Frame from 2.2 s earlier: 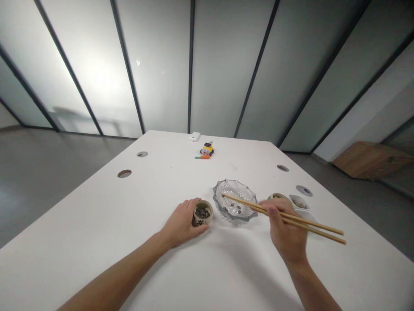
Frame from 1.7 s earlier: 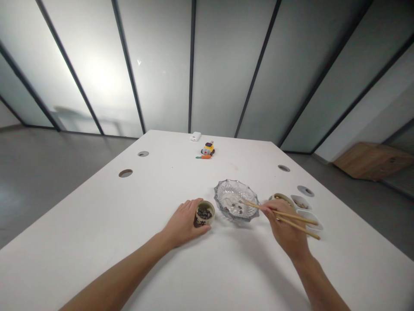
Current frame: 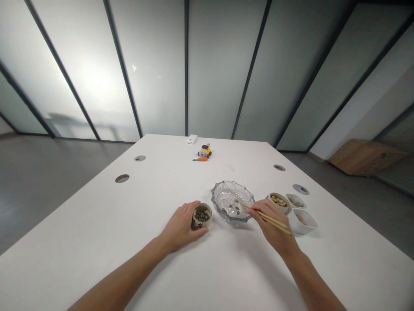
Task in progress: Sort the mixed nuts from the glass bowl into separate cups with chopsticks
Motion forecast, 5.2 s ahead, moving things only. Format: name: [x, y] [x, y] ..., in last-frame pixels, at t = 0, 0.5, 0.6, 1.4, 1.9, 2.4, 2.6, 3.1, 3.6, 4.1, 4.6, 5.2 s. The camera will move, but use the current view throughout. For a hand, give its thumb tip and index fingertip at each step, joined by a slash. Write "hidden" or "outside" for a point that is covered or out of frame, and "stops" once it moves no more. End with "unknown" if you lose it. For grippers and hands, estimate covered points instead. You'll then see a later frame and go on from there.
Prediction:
pair of wooden chopsticks: [263, 215] [271, 215] [271, 214] [269, 214] [278, 214] [281, 216] [272, 213] [271, 214] [266, 216] [268, 217] [271, 216] [271, 219]
right hand: [248, 209]/[249, 216] [256, 209]/[255, 214] [256, 208]/[256, 214] [253, 208]/[256, 214] [261, 205]/[259, 210] [262, 207]/[261, 212] [257, 207]/[259, 213] [254, 208]/[256, 214] [251, 210]/[252, 216] [254, 210]/[253, 214] [256, 209]/[256, 213] [255, 210]/[255, 219]

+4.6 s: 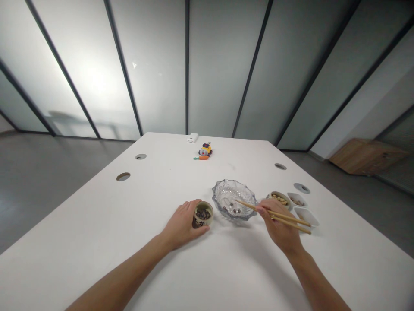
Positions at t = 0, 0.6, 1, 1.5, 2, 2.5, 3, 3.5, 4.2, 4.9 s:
right hand: [258, 207]/[257, 212] [256, 209]/[256, 217] [260, 210]/[259, 217] [257, 210]/[258, 218] [255, 212]/[257, 220] [253, 212]/[254, 218] [253, 212]/[253, 219] [251, 213]/[253, 219] [251, 213]/[250, 217] [254, 211]/[253, 216]

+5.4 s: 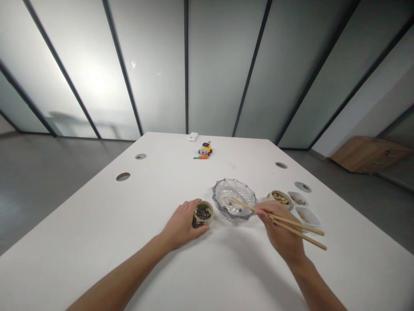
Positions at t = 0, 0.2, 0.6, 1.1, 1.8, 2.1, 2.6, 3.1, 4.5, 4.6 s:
pair of wooden chopsticks: [277, 219] [269, 217] [263, 218] [264, 218] [265, 215] [266, 216] [268, 217] [279, 219] [257, 219] [256, 218]
right hand: [255, 210]/[254, 214] [252, 210]/[253, 215] [248, 211]/[248, 216] [248, 211]/[248, 217] [249, 208]/[249, 213] [249, 208]/[250, 213] [252, 207]/[251, 213] [257, 208]/[253, 214] [241, 211]/[239, 216] [240, 212]/[238, 216]

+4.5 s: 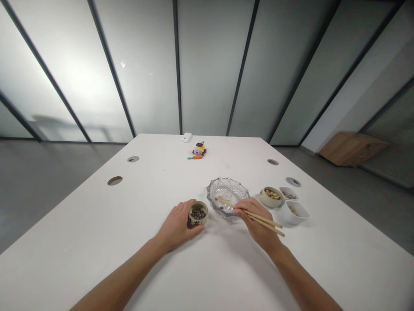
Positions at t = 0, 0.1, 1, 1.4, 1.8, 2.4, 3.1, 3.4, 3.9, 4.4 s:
pair of wooden chopsticks: [250, 215] [249, 215] [254, 213] [248, 216] [248, 220] [249, 220] [268, 222] [272, 216] [260, 213] [264, 213]
right hand: [234, 209]/[233, 214] [234, 210]/[232, 213] [238, 207]/[237, 212] [234, 211]/[234, 215] [233, 214]/[233, 217] [235, 214]/[234, 218] [248, 210]/[243, 214] [252, 206]/[250, 211] [246, 206]/[248, 216] [248, 205]/[248, 214]

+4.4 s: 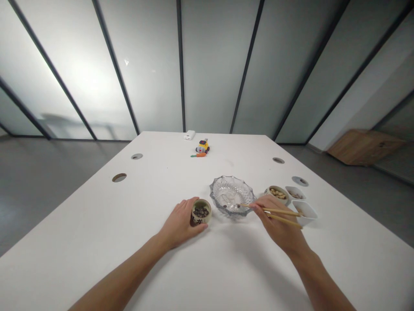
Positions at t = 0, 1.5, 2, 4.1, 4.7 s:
pair of wooden chopsticks: [270, 213] [277, 226] [260, 216] hidden outside
ceramic cup of dark seeds: [201, 213] [201, 213] [201, 213] [215, 230] [283, 215]
left hand: [203, 225]/[202, 202] [203, 225]/[203, 203] [204, 224]/[203, 202] [215, 245]/[216, 218] [280, 226]/[277, 207]
right hand: [253, 204]/[253, 213] [253, 215]/[248, 219] [243, 211]/[243, 218] unknown

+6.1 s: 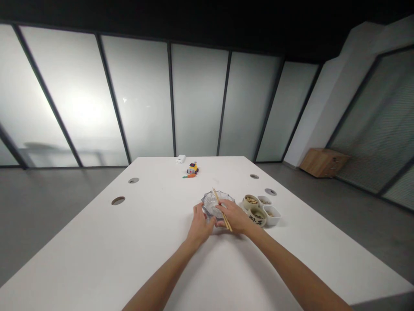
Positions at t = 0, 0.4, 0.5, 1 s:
left hand: [212, 218]/[206, 204] [202, 223]/[200, 211] [195, 227]/[192, 216] [190, 235]/[189, 226]
right hand: [217, 224]/[214, 209] [240, 225]/[225, 203] [240, 228]/[227, 205] [194, 257]/[192, 235]

